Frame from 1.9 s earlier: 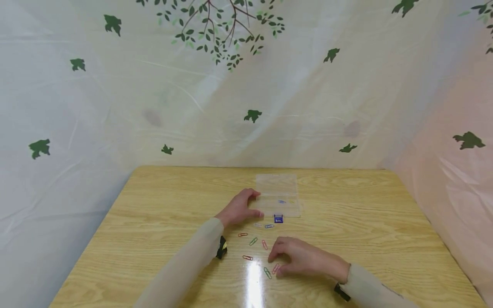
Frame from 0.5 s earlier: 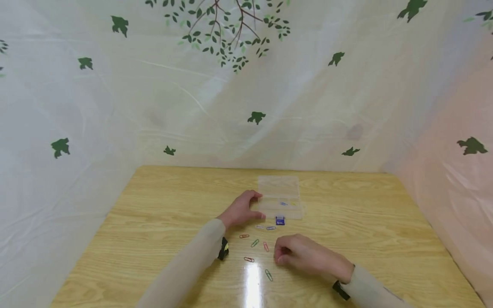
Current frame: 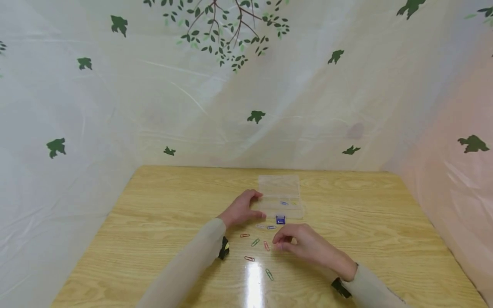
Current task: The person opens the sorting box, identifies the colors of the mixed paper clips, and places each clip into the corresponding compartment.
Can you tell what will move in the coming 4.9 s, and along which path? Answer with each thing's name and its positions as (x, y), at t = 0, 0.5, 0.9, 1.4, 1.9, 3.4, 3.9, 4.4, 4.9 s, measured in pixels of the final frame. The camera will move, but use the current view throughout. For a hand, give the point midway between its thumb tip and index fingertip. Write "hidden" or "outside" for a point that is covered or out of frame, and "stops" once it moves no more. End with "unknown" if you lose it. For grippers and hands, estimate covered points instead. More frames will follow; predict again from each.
pink paper clip: (274, 246) (276, 228) (280, 211) (279, 200) (277, 193) (273, 198) stops
right hand: (276, 246) (278, 228) (283, 210) (280, 199) (278, 193) (274, 196) (275, 195) (296, 192) (298, 198)

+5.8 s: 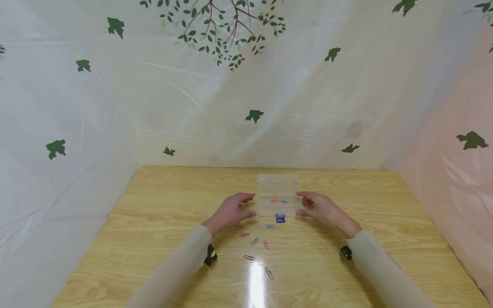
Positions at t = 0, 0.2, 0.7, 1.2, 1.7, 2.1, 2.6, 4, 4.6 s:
red paper clip: (244, 234) (244, 234) (244, 234) (244, 234) (245, 233) (246, 235) (245, 236) (251, 216) (255, 210)
left hand: (257, 203) (253, 208) (249, 220) (247, 230) (247, 235) (246, 236) (246, 236) (249, 216) (255, 210)

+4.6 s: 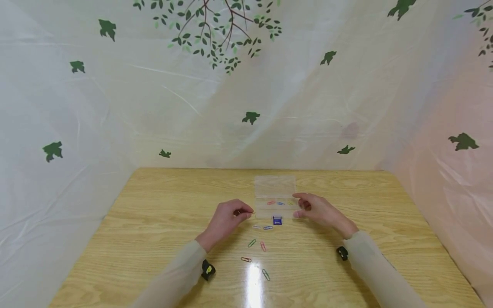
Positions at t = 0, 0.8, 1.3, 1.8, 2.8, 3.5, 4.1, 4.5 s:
red paper clip: (253, 213) (261, 202) (264, 201) (263, 202) hidden hidden (261, 205) (261, 205)
left hand: (253, 213) (259, 202) (262, 200) (263, 201) (263, 200) (265, 215) (263, 229) (261, 238)

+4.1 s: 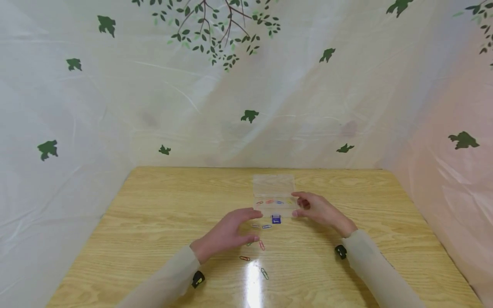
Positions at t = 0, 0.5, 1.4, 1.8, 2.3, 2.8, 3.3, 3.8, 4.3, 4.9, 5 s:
green paper clip: (250, 243) (250, 243) (250, 243) (251, 239) (251, 241) (254, 232) (259, 221) (262, 210) stops
left hand: (261, 225) (258, 234) (256, 239) (254, 241) (253, 243) (255, 230) (260, 219) (263, 209) (267, 205) (268, 208) (268, 209)

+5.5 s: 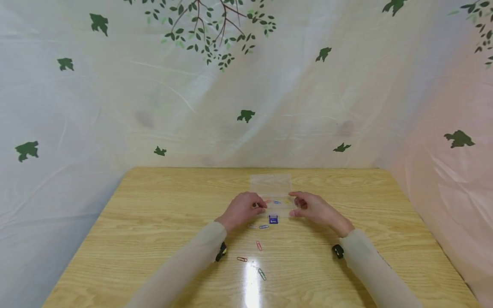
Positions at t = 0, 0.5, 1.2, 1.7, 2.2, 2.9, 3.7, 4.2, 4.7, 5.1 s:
red paper clip: (242, 259) (242, 259) (242, 259) (242, 259) (242, 259) (242, 259) (244, 256) (245, 260) (248, 251) (250, 230)
left hand: (266, 209) (263, 210) (259, 218) (254, 227) (249, 245) (248, 256) (247, 256) (245, 258) (247, 247) (248, 230)

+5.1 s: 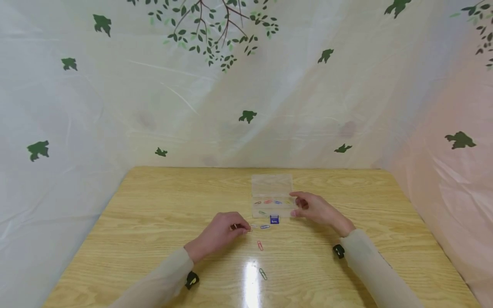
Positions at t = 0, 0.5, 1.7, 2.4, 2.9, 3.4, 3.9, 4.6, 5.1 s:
red paper clip: (251, 231) (253, 217) (259, 198) stops
left hand: (249, 231) (251, 217) (258, 197) (259, 196) (259, 199) (255, 197) (256, 202) stops

